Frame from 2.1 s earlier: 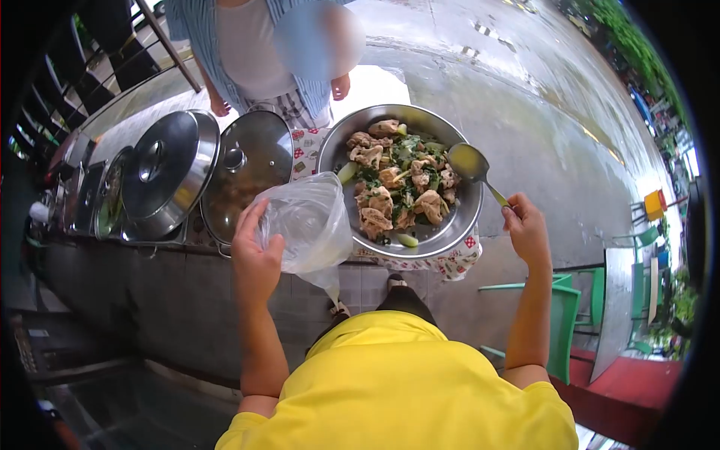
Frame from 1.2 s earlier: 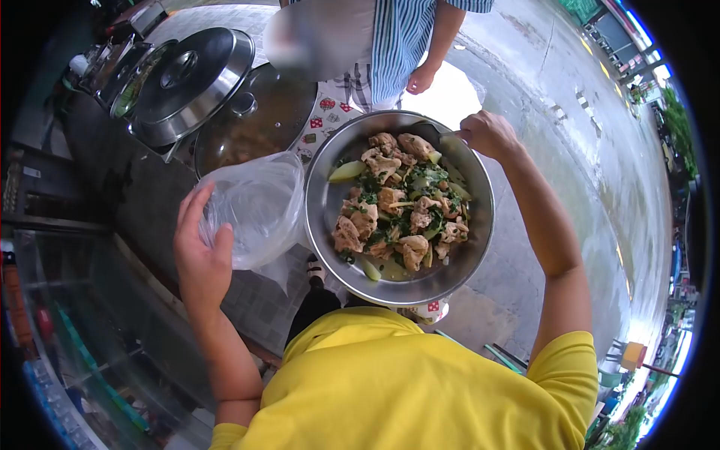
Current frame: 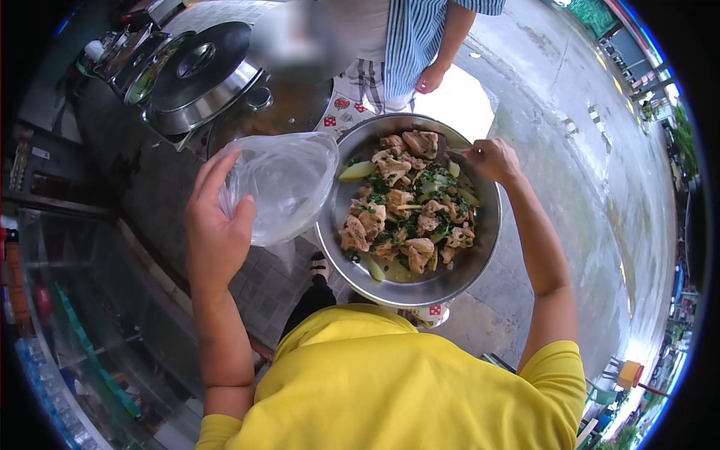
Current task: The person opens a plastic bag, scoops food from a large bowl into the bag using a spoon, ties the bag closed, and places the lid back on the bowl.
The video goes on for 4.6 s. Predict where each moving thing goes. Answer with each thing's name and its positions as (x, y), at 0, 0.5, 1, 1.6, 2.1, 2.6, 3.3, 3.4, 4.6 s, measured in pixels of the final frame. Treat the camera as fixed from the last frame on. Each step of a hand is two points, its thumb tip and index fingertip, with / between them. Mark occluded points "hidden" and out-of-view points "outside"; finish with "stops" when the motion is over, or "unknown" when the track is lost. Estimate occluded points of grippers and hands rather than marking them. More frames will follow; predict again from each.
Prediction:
clear plastic bag: (279, 187) (357, 148) (447, 184) (324, 134) (287, 191) (275, 198) (269, 165) (274, 160) (372, 135)
metal serving spoon: (448, 151) (473, 163) (468, 175) (419, 176) (469, 188) (430, 134) (414, 156) (412, 162) (472, 135)
chicken piece: (421, 144) (448, 149) (449, 163) (356, 188) (298, 207) (282, 213) (281, 180) (283, 175) hidden
bony chicken piece: (391, 146) (391, 146) (391, 146) (391, 146) (391, 146) (391, 146) (378, 152) (374, 154) (432, 127)
left hand: (241, 198)/(237, 155) (312, 153)/(319, 104) (425, 163)/(440, 106) (300, 151)/(328, 77) (247, 207)/(269, 137) (244, 218)/(253, 155) (236, 184)/(246, 116) (238, 180)/(249, 111) (345, 149)/(366, 78)
right hand: (466, 154)/(475, 156) (499, 170)/(506, 177) (508, 182)/(525, 191) (523, 205)/(529, 207) (510, 209)/(508, 205) (452, 139)/(441, 135) (444, 161)/(442, 156) (441, 164)/(438, 157) (535, 154)/(532, 156)

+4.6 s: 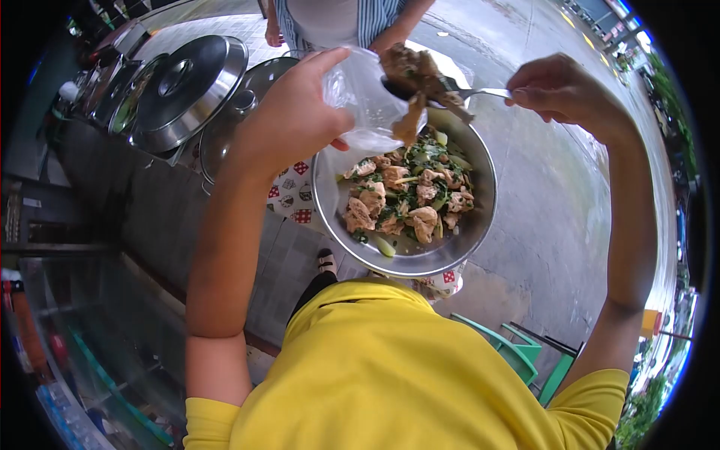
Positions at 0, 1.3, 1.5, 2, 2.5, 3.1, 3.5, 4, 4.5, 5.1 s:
clear plastic bag: (362, 103) (263, 144) (258, 151) (267, 140) (270, 139) (264, 149) (277, 144) (296, 154) (297, 153) (287, 142)
metal serving spoon: (452, 91) (428, 151) (418, 155) (422, 161) (424, 160) (427, 174) (418, 166) (432, 169) (446, 171) (421, 186)
left hand: (340, 117)/(348, 56) (230, 162)/(235, 95) (222, 167)/(227, 102) (236, 162)/(238, 102) (238, 164)/(240, 103) (233, 172)/(236, 110) (242, 169)/(251, 105) (254, 167)/(266, 100) (257, 170)/(266, 103) (246, 170)/(257, 96)
right hand: (512, 97)/(510, 101) (474, 150)/(472, 150) (458, 153)/(454, 154) (464, 148)/(462, 148) (467, 155)/(465, 156) (470, 160)/(469, 164) (461, 157)/(459, 160) (415, 157)/(401, 145) (456, 172)/(460, 158) (440, 198)/(439, 196)

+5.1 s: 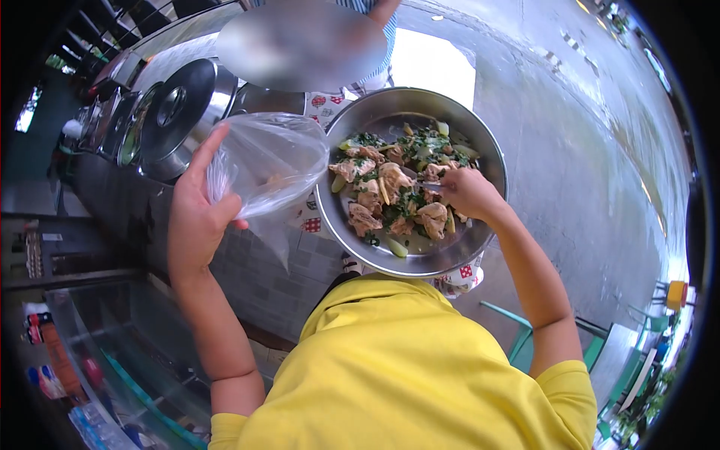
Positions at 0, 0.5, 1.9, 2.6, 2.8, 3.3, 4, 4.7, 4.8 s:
clear plastic bag: (268, 166) (333, 123) (244, 199) (257, 192) (254, 193) (248, 204) (255, 196) (269, 194) (269, 193)
metal serving spoon: (425, 182) (524, 139) (444, 143) (435, 137) (442, 126) (412, 122) (409, 159) (384, 152) (400, 141)
pale chicken chunk: (394, 178) (475, 134) (251, 206) (269, 199) (267, 196) (264, 207) (269, 200) (281, 191) (282, 190)
left hand: (231, 200)/(231, 126) (290, 150)/(304, 73) (215, 234)/(207, 161) (232, 224)/(227, 158) (230, 225)/(224, 158) (226, 238)/(218, 172) (230, 226)/(226, 162) (234, 219)/(229, 150) (233, 219)/(228, 150)
right hand: (446, 193)/(445, 190) (561, 155)/(556, 154) (483, 135)/(469, 133) (475, 119)/(467, 121) (472, 109)/(473, 112) (434, 104)/(441, 94) (442, 145)/(447, 140) (423, 144)/(415, 143) (440, 135)/(431, 135)

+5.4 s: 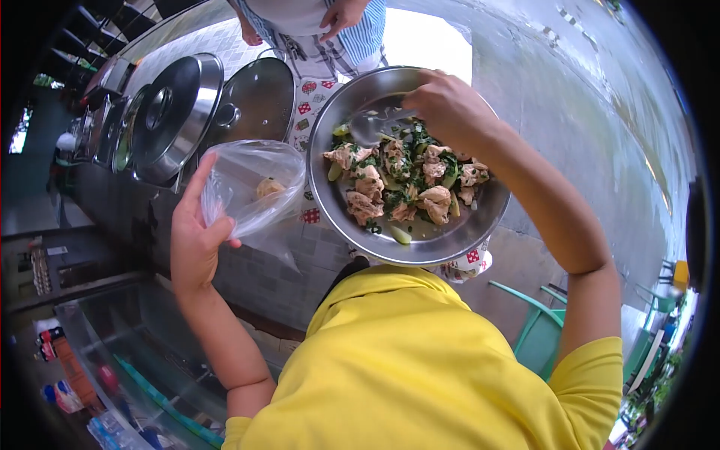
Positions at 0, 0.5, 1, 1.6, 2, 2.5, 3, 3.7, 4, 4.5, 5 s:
clear plastic bag: (255, 189) (243, 201) (238, 207) (237, 205) (240, 204) (242, 212) (261, 214) (274, 204) (274, 205) (264, 205) (266, 204)
metal serving spoon: (380, 121) (386, 113) (391, 164) (426, 203) (392, 217) (387, 187) (507, 138) (482, 141) (509, 163) (488, 206) (479, 202)
pale chicken chunk: (269, 189) (249, 207) (242, 215) (240, 212) (247, 208) (248, 216) (276, 211) (293, 198) (292, 200) (282, 204) (283, 199)
left hand: (225, 222)/(216, 154) (225, 237)/(213, 171) (223, 238)/(210, 177) (222, 235)/(208, 174) (221, 237)/(208, 173) (222, 245)/(212, 178) (229, 246)/(220, 173) (240, 234)/(233, 161) (239, 235)/(233, 161) (234, 237)/(228, 164) (234, 233)/(227, 161)
right hand: (425, 115)/(409, 112) (433, 97)/(415, 96) (441, 150)/(437, 151) (478, 190)/(471, 188) (450, 209)/(437, 206) (452, 176)/(448, 180) (545, 150)/(546, 150) (520, 153)/(518, 149) (541, 171)/(537, 170) (521, 207)/(525, 201) (518, 206)/(522, 201)

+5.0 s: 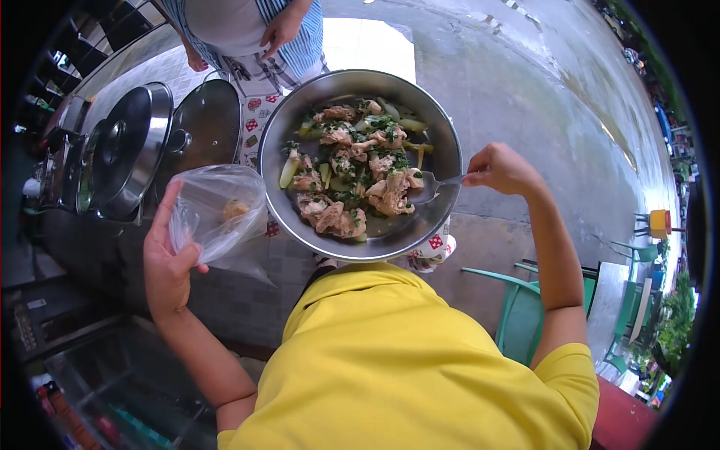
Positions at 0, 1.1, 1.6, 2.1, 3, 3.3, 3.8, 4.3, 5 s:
clear plastic bag: (219, 216) (213, 224) (209, 216) (188, 198) (195, 200) (199, 197) (193, 203) (192, 200) (192, 189)
metal serving spoon: (430, 186) (400, 113) (386, 115) (388, 94) (365, 173) (354, 118) (374, 108) (348, 121) (345, 116)
pale chicken chunk: (235, 209) (224, 221) (224, 212) (199, 205) (205, 206) (209, 200) (200, 207) (201, 204) (201, 195)
left hand: (193, 248)/(180, 180) (192, 261)/(175, 192) (186, 252)/(170, 185) (163, 244)/(151, 162) (173, 238)/(163, 166) (176, 236)/(164, 165) (172, 238)/(162, 172) (173, 240)/(161, 171) (174, 230)/(165, 161)
right hand: (469, 182)/(473, 177) (427, 114)/(429, 112) (415, 116)/(418, 117) (425, 97)/(432, 101) (404, 172)/(408, 171) (408, 126)/(394, 121) (429, 98)/(418, 97) (385, 104)/(383, 107) (362, 99)/(369, 100)

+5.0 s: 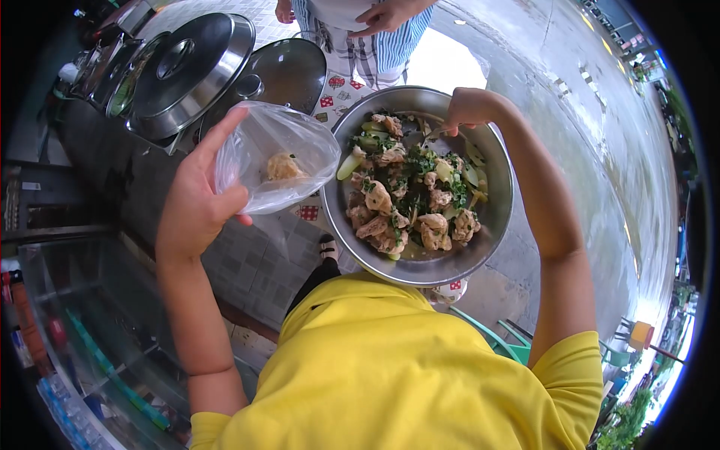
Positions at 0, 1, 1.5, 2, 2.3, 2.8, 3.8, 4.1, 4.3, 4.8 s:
clear plastic bag: (276, 157) (318, 143) (382, 151) (326, 150) (294, 146) (288, 155) (275, 165) (286, 153) (303, 137) (404, 152)
metal serving spoon: (428, 137) (495, 107) (409, 139) (512, 171) (493, 187) (481, 160) (479, 178) (475, 179) (485, 182) (483, 128)
pale chicken chunk: (283, 168) (300, 162) hidden hidden hidden hidden hidden hidden hidden hidden
chicken piece with greens: (391, 154) (457, 109) (403, 178) (315, 152) (289, 146) (292, 153) (274, 168) (286, 157) (294, 145) hidden
green papaya slice: hidden hidden hidden (478, 189) (478, 189) (478, 189) (478, 189) (464, 181) (481, 192) (537, 206)
left hand: (238, 195)/(251, 110) (280, 182)/(297, 88) (342, 176)/(362, 76) (270, 187)/(289, 75) (237, 184)/(252, 65) (234, 192)/(248, 81) (230, 204)/(243, 99) (238, 188)/(254, 84) (250, 177)/(276, 65) (369, 148)/(398, 60)
right hand: (450, 129)/(455, 134) (545, 127)/(544, 134) (477, 147)/(478, 136) (539, 188)/(531, 186) (517, 203)/(512, 196) (509, 185)/(501, 174) (507, 183)/(503, 176) (496, 189)/(495, 184) (510, 195)/(509, 191) (560, 163)/(552, 144)

